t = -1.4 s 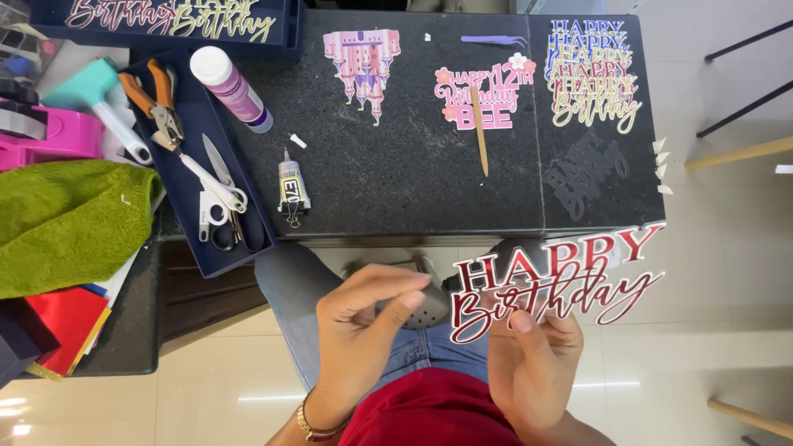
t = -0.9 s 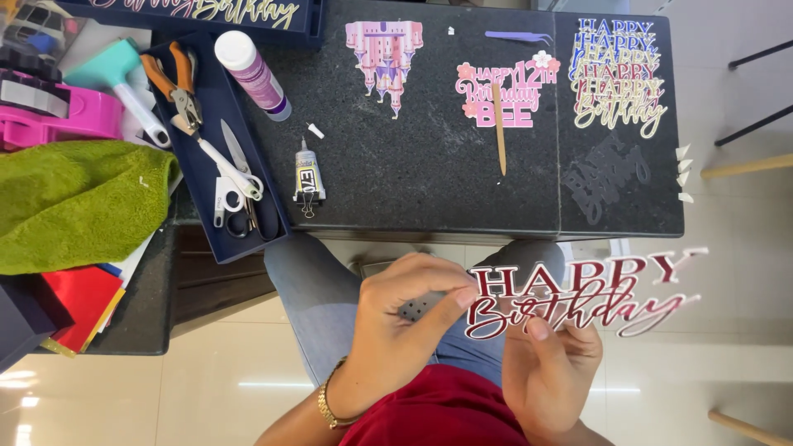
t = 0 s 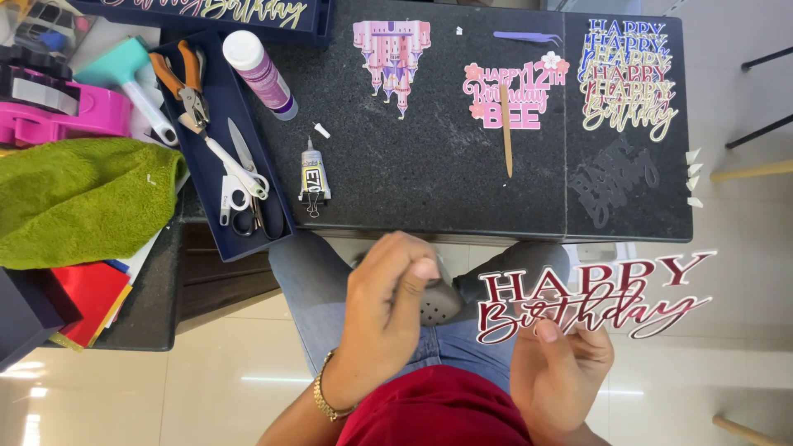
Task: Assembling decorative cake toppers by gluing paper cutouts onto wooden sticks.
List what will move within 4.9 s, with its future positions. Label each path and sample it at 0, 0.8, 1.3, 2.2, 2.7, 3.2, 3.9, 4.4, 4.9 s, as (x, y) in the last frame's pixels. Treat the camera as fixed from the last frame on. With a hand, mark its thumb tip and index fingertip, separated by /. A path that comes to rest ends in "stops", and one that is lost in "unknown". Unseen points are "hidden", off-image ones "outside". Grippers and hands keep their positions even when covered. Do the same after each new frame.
red and white Happy Birthday cutout: (591, 299) (579, 285) (587, 286) (559, 295) (630, 224) (631, 129) (635, 110) (628, 113) (628, 113)
black Happy Birthday cutout: (613, 178) (613, 178) (613, 178) (613, 178) (613, 178) (613, 178) (613, 189) (635, 195) (631, 201)
left hand: (428, 261)/(437, 283) (445, 248)/(441, 282) (471, 293)/(476, 297) (455, 264)/(456, 274) (548, 221)/(546, 200) (628, 122)/(624, 88) (627, 111)/(633, 73) (554, 149)/(532, 159) (506, 124)/(501, 73)
right hand: (539, 325)/(558, 311) (538, 315)/(552, 296) (542, 313)/(561, 288) (526, 315)/(539, 310) (620, 231)/(632, 237) (713, 133)/(715, 123) (613, 202)/(632, 169) (603, 183)/(622, 165) (522, 138)/(524, 141)

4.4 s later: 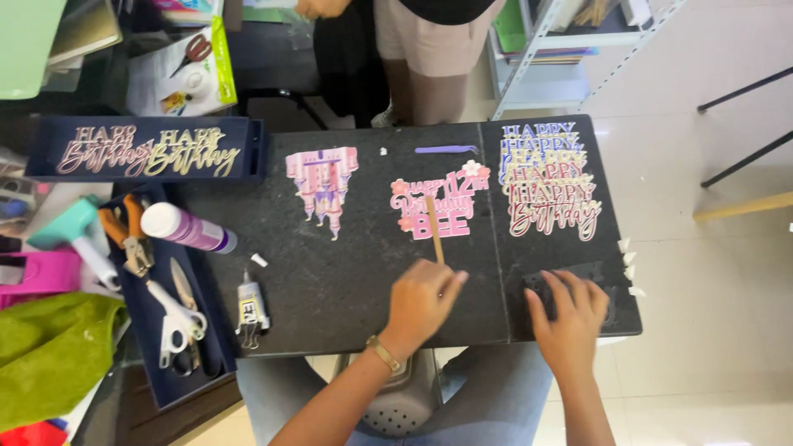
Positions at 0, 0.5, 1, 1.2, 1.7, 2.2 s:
pink Happy 12th Birthday Bee cutout: (439, 204) (439, 206) (421, 231) (399, 279) (387, 320) (387, 320)
flat wooden stick: (435, 230) (439, 233) (501, 254) (489, 258) (486, 267) (486, 267)
left hand: (464, 275)/(447, 284) (428, 241)/(414, 197) (415, 262)/(407, 225) (388, 313)/(382, 272) (372, 354)/(369, 313) (378, 356)/(341, 306)
right hand: (528, 293)/(542, 275) (447, 250)/(450, 254) (508, 273)/(508, 276) (474, 276)/(477, 271) (431, 293)/(433, 280) (417, 297)/(419, 278)

